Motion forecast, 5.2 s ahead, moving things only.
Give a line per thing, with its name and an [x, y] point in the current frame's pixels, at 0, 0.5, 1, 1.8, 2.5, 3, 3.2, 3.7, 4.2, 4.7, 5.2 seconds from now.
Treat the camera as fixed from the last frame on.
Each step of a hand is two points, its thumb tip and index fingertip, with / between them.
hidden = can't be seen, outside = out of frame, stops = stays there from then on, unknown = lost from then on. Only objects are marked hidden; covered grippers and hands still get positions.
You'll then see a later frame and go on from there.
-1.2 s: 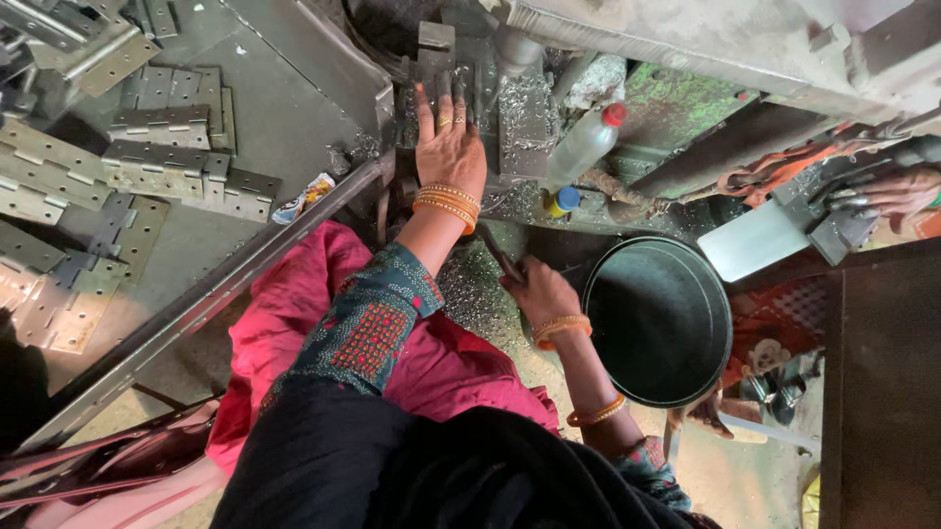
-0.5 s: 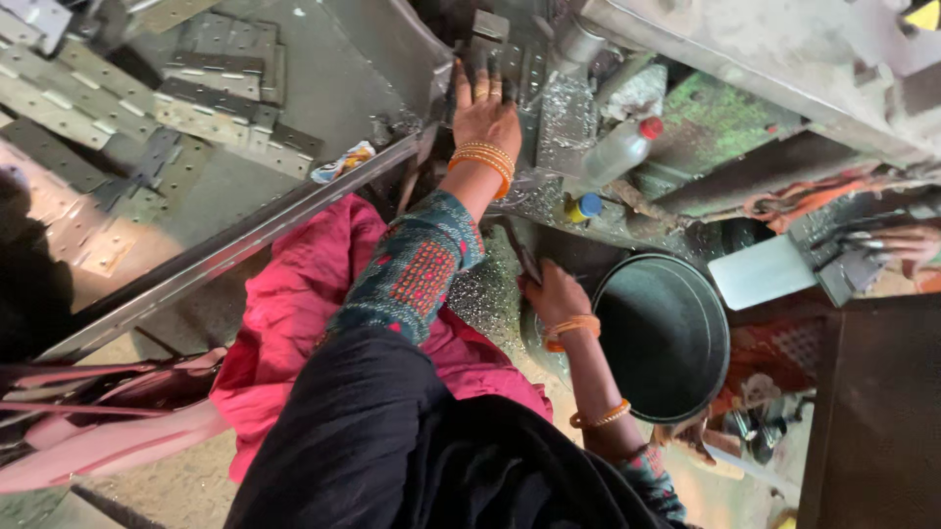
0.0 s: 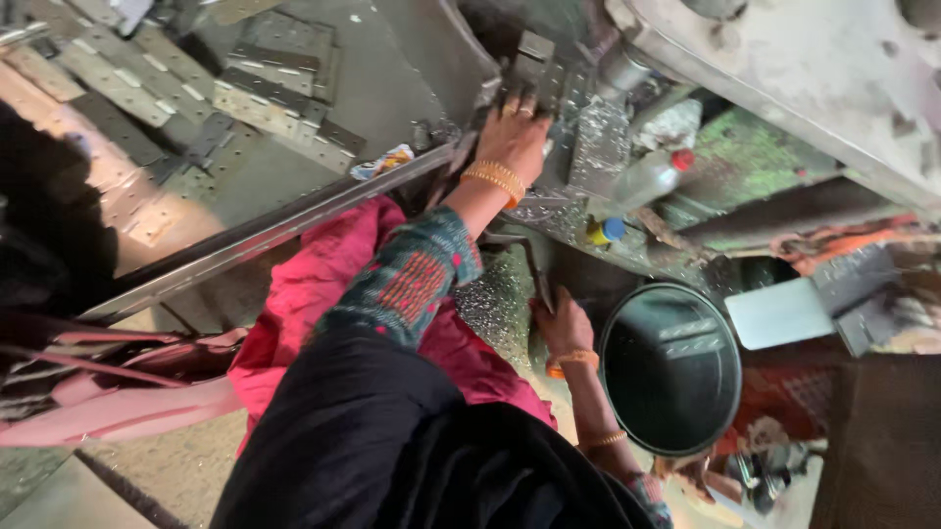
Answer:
steel hinge with holes: [550, 88] [572, 68] stops
steel hinge with holes: [269, 107] [279, 98] [353, 107] [553, 158] [560, 129] [561, 122] [558, 126] [561, 121] [563, 120] [568, 117] [575, 120]
metal lever handle: [544, 291] [567, 255] [558, 251] [556, 257] [556, 261] [548, 282] [554, 270] [554, 264] [558, 270] [602, 275] [624, 275]
left hand: [540, 134]/[549, 112] [268, 132]/[272, 93] [334, 124]/[330, 111] [538, 189]/[536, 170] [547, 162]/[545, 145] [554, 162]/[547, 138] [551, 174]/[539, 159] [553, 173]/[541, 154] [556, 176]/[541, 160] [576, 200]/[570, 186] [587, 208]/[582, 188]
right hand: [532, 302]/[553, 296] [582, 234]/[597, 228] [566, 243]/[585, 230] [552, 265]/[569, 250] [544, 272]/[568, 260] [539, 291]/[554, 291] [549, 283]/[563, 283] [545, 280]/[562, 285] [549, 288]/[562, 290] [595, 293]/[614, 273] [611, 283]/[633, 270]

